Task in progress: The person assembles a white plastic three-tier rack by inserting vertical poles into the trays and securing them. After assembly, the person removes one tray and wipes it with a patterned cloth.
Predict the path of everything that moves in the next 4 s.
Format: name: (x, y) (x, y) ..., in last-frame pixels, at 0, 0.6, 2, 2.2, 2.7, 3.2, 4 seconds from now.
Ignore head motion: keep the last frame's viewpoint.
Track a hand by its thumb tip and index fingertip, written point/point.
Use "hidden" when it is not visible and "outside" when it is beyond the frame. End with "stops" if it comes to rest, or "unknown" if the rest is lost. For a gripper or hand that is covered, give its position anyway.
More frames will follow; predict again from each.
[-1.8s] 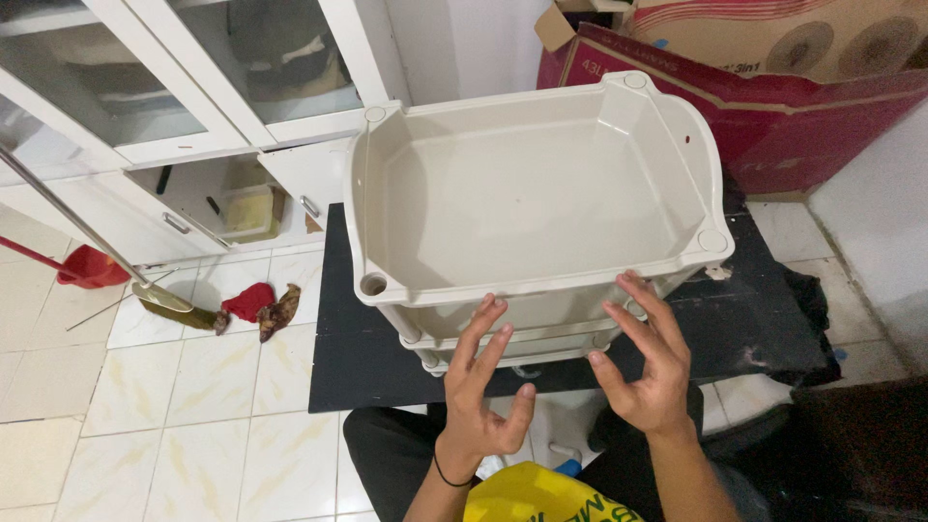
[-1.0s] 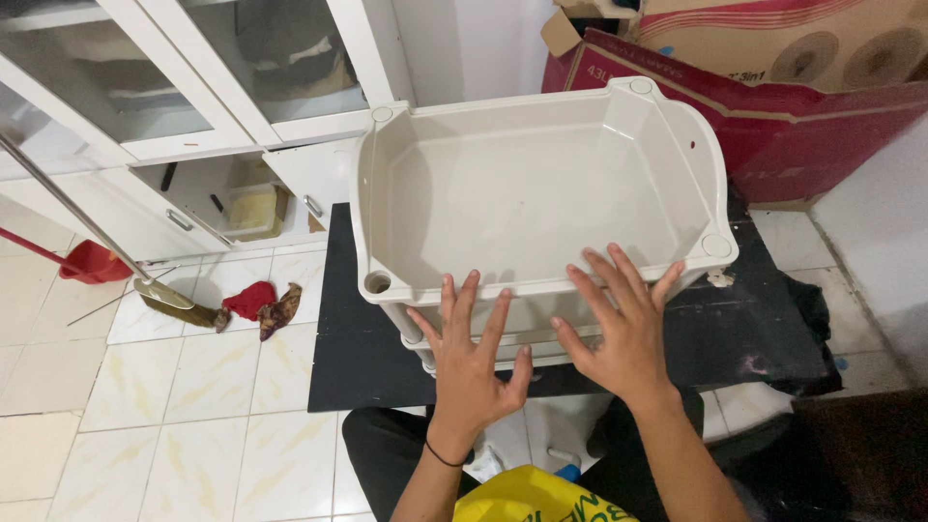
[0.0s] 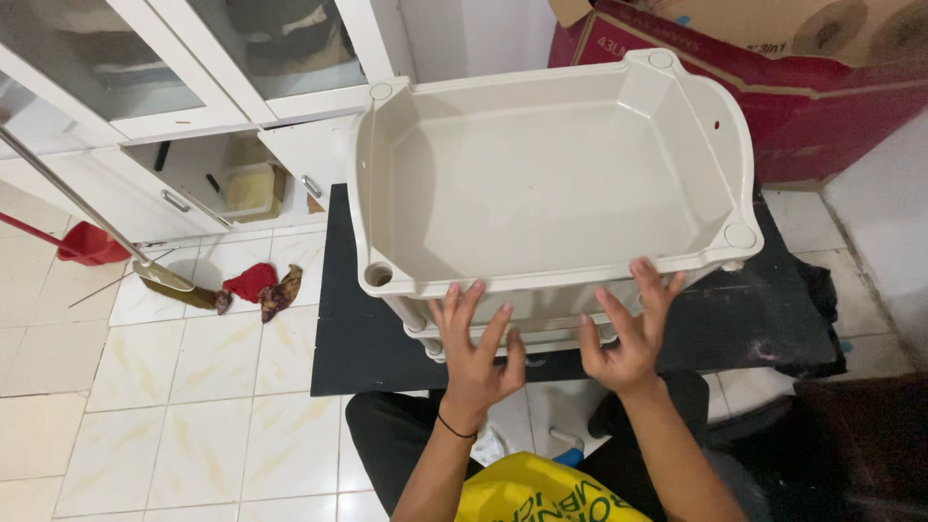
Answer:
white plastic three-tier rack: (542, 215) (542, 215) (542, 215) (542, 215) (552, 205) (562, 200) (563, 204)
left hand: (509, 335)/(509, 309) (523, 402)/(506, 372) (465, 371)/(467, 381) (362, 339)/(372, 348) (415, 281)/(412, 274) (424, 266)/(426, 265) (427, 267)/(433, 275)
right hand: (589, 317)/(596, 291) (518, 398)/(517, 353) (477, 396)/(472, 381) (453, 370)/(439, 350) (361, 250)/(385, 242) (400, 293)/(419, 257) (429, 281)/(431, 265)

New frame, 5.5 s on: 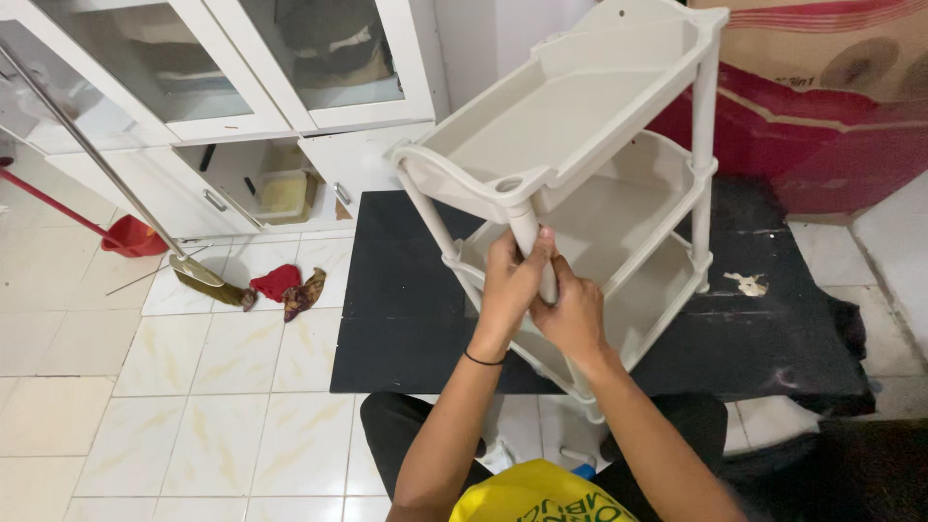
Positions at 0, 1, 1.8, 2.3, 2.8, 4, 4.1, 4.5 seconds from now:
white plastic three-tier rack: (573, 196) (556, 232) (556, 236) stops
left hand: (552, 231)/(549, 241) (498, 281)/(464, 295) (490, 296)/(454, 318) (496, 309)/(454, 328) (460, 295)/(453, 315) (467, 295)/(465, 316) stops
right hand: (529, 291)/(547, 255) (553, 308)/(557, 293) (513, 317)/(516, 307) (514, 331)/(518, 320) (512, 333)/(510, 324) (522, 328)/(513, 312) (522, 324)/(518, 309) (521, 338)/(518, 325)

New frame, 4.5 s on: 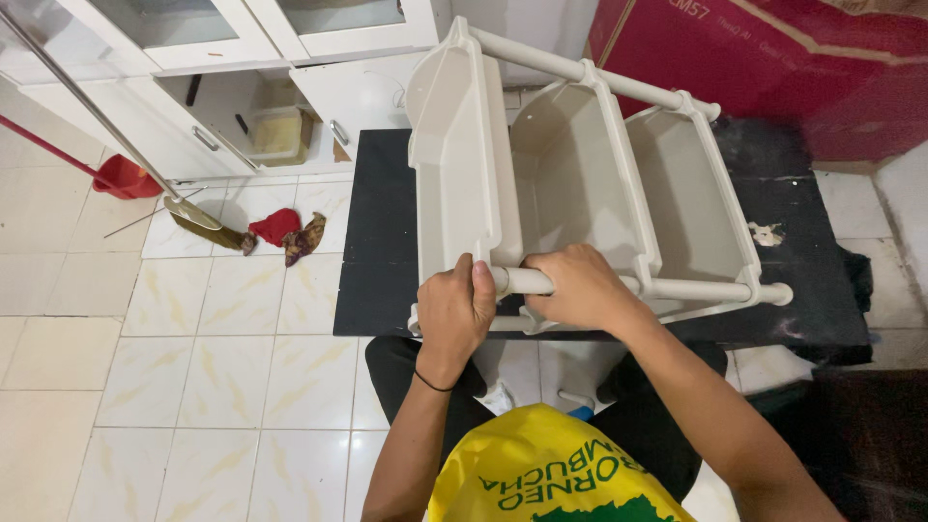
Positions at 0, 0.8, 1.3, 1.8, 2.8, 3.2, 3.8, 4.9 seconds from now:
left hand: (484, 259)/(476, 280) (481, 263)/(476, 281) (499, 270)/(473, 289) (487, 262)/(475, 291) (469, 252)/(471, 277) (469, 254)/(467, 279) (467, 249)/(462, 282) (476, 237)/(471, 274)

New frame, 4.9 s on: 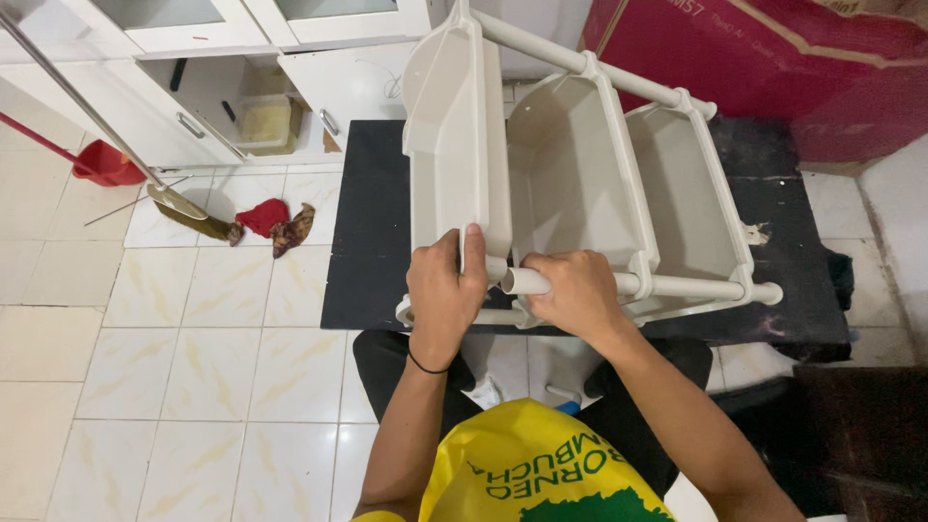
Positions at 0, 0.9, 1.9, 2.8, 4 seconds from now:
white plastic three-tier rack: (568, 181) (573, 182) (597, 171) (605, 165) (593, 138)
left hand: (475, 226)/(467, 263) (477, 232)/(475, 258) (550, 276)/(505, 275) (612, 258)/(557, 261) (587, 217)/(575, 182)
right hand: (528, 290)/(524, 274) (523, 292)/(525, 277) (639, 273)/(689, 248) (588, 288)/(664, 270) (661, 220)/(623, 221)

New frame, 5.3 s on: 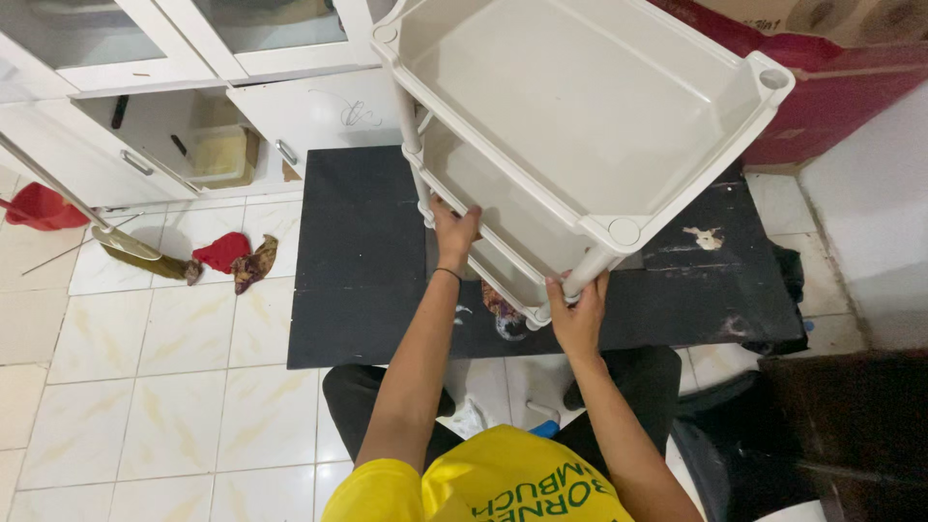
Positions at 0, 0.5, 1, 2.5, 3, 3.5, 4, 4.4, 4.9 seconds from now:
white plastic three-tier rack: (558, 152) (556, 159) (554, 181) (518, 188) (499, 190) (489, 192) (488, 196) stops
left hand: (478, 204)/(443, 186) (483, 221)/(439, 200) (494, 248)/(450, 239) (409, 290)/(386, 269) (382, 280)/(379, 276) (373, 280)/(372, 273) (377, 282)/(332, 264) (535, 200)/(537, 156) (661, 77)/(620, 89)
right hand: (549, 280)/(567, 272) (565, 285)/(579, 282) (600, 294)/(608, 287) (607, 290)/(632, 257) (614, 258)/(618, 234) (612, 247)/(619, 223) (626, 172)/(618, 153) (612, 166)/(607, 158) (617, 151)/(626, 142)

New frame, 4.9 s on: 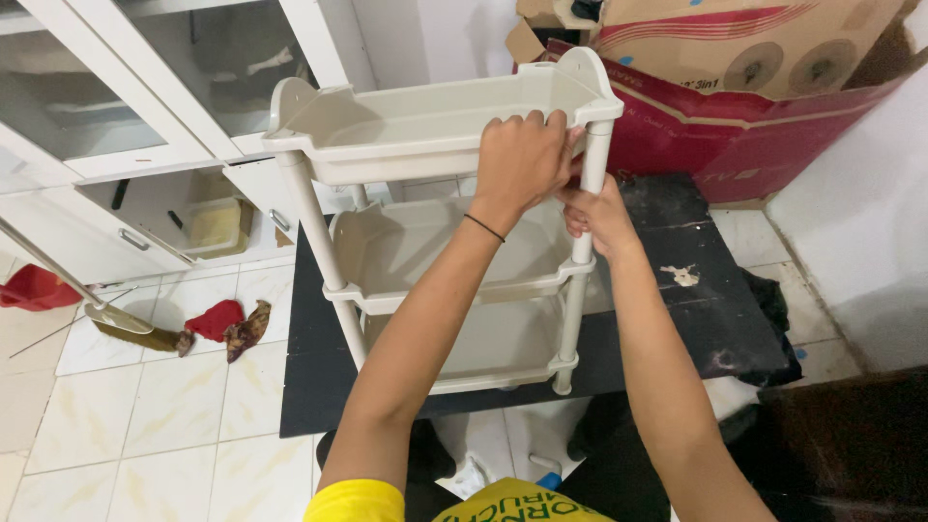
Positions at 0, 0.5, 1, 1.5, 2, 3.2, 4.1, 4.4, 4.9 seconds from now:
white plastic three-tier rack: (452, 239) (450, 239) (442, 239) (443, 235) (445, 234) (439, 215) (420, 187) (414, 203) (432, 227)
left hand: (579, 129)/(549, 140) (577, 136)/(540, 143) (584, 135)/(546, 140) (604, 122)/(554, 139) (594, 136)/(557, 139) (556, 242)/(541, 219) (437, 221)/(438, 195) (408, 249)/(418, 222) (459, 319)/(465, 295)
right hand: (559, 192)/(566, 184) (566, 195)/(564, 185) (563, 198)/(561, 190) (559, 187)/(571, 190) (560, 185)/(563, 195) (564, 106)/(575, 134) (477, 83)/(495, 99) (516, 137)/(497, 147) (562, 235)/(547, 240)

